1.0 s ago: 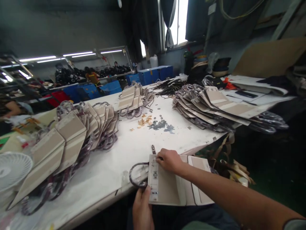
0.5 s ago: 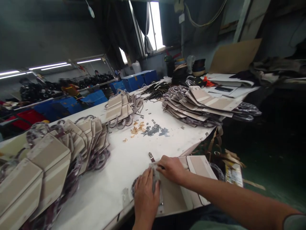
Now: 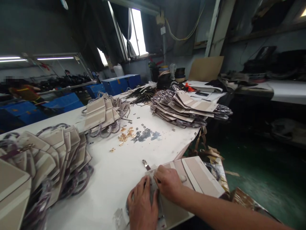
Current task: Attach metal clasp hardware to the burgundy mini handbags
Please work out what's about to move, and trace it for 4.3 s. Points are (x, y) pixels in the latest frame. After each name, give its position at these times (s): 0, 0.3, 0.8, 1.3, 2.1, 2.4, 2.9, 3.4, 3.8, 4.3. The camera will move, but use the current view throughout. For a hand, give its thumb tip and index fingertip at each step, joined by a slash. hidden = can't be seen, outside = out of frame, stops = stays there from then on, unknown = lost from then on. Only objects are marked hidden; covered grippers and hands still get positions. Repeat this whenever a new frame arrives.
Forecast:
beige handbag panel with burgundy handles: (184, 190) (185, 191) (182, 190) (183, 191) (187, 202) (177, 196) (171, 200) (168, 196) (168, 199) (189, 192)
small silver backing plate: hidden hidden hidden (160, 140) (154, 180) hidden hidden hidden hidden (152, 177)
left hand: (151, 190)/(150, 177) (150, 190)/(150, 177) (151, 192)/(150, 179) (151, 193)/(149, 181) (156, 201)/(152, 187) (160, 204)/(153, 190) (161, 205)/(154, 190) (160, 204)/(153, 190) (155, 193)/(148, 186) (154, 181)/(151, 185)
right hand: (158, 178)/(157, 181) (158, 181)/(157, 181) (158, 153)/(158, 152) (163, 141)/(161, 142) (157, 181)/(156, 186) (158, 185)/(158, 189) (157, 187)/(157, 190) (155, 185)/(158, 187) (157, 185)/(157, 187) (157, 177)/(155, 178)

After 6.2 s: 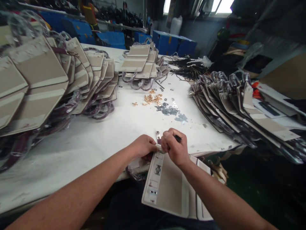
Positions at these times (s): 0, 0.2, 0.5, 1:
small hand tool with dark handle: (176, 138) (176, 135) (165, 137) (170, 142)
right hand: (165, 132)/(170, 145) (160, 129)/(167, 142) (153, 134)/(161, 144) (159, 136)/(165, 148)

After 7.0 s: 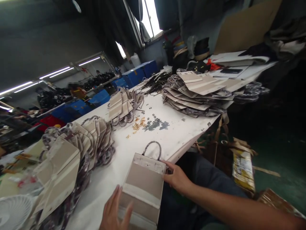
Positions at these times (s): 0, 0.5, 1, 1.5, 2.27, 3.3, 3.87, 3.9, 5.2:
beige handbag panel with burgundy handles: (142, 195) (154, 199) (151, 201) (145, 213) (139, 213) (147, 192) (140, 215) (140, 214) (139, 219)
small hand tool with dark handle: hidden (183, 184) (184, 183) (163, 165) (179, 160) hidden hidden hidden hidden
small silver backing plate: hidden hidden hidden hidden hidden hidden (163, 128) (163, 128) (150, 165)
right hand: (159, 177)/(158, 166) (175, 193)/(174, 191) (174, 186)/(177, 191) (159, 168)/(154, 163) (156, 169)/(152, 165) (162, 134)/(162, 131) (165, 128)/(166, 129) (165, 127)/(166, 129) (152, 165)/(152, 165)

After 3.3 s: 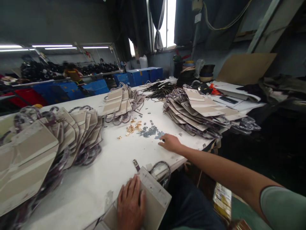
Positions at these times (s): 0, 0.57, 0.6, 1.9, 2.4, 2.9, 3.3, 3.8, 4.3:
beige handbag panel with burgundy handles: (131, 211) outside outside outside (125, 217) (125, 206) outside outside outside
small silver backing plate: hidden (160, 139) (160, 139) (139, 177) (140, 180) (139, 177) hidden hidden hidden
small metal clasp washer: hidden hidden hidden hidden hidden (143, 135) (144, 142) (151, 190) (148, 189)
left hand: (140, 191)/(139, 177) (141, 194)/(139, 180) (141, 194)/(139, 180) (138, 190)/(139, 182) (138, 183)/(139, 182) (135, 181)/(138, 181) (139, 181)/(140, 182) (141, 182)/(141, 182) (141, 183)/(140, 184)
right hand: (158, 145)/(159, 141) (162, 138)/(163, 139) (162, 138)/(162, 140) (142, 178)/(141, 178) (149, 141)/(148, 141) (146, 137)/(145, 136) (146, 144)/(146, 144) (153, 191)/(150, 193) (151, 190)/(148, 193)

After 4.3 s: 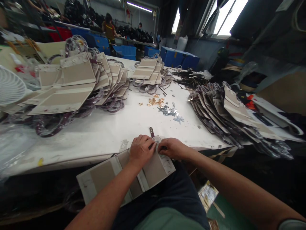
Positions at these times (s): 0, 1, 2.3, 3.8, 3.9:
beige handbag panel with burgundy handles: (125, 176) (126, 177) (126, 174) (129, 180) (130, 181)
small hand tool with dark handle: hidden hidden (177, 140) (167, 139) (166, 138)
right hand: (161, 152)/(158, 153) (162, 158)/(159, 153) (169, 126)/(171, 135) (166, 124)/(165, 137) (167, 120)/(166, 134)

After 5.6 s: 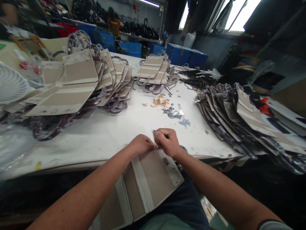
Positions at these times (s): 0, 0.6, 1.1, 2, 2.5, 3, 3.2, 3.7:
beige handbag panel with burgundy handles: (134, 190) (132, 189) (135, 191) (134, 186) (132, 184) (131, 184) (130, 190) (128, 188)
small hand tool with dark handle: (165, 137) (167, 140) (173, 135) (181, 156) (181, 153) (181, 150) (175, 151) (173, 162)
left hand: (156, 147)/(151, 148) (156, 146)/(151, 148) (167, 180)/(164, 160) (167, 192)/(170, 166) (166, 190)/(170, 164) (165, 189)/(170, 164) (164, 191)/(170, 165) (164, 192)/(169, 165)
right hand: (154, 131)/(161, 144) (165, 127)/(168, 143) (162, 130)/(166, 144) (182, 136)/(182, 149) (188, 133)/(188, 144) (171, 144)/(175, 157) (163, 148)/(172, 161) (162, 156)/(173, 165)

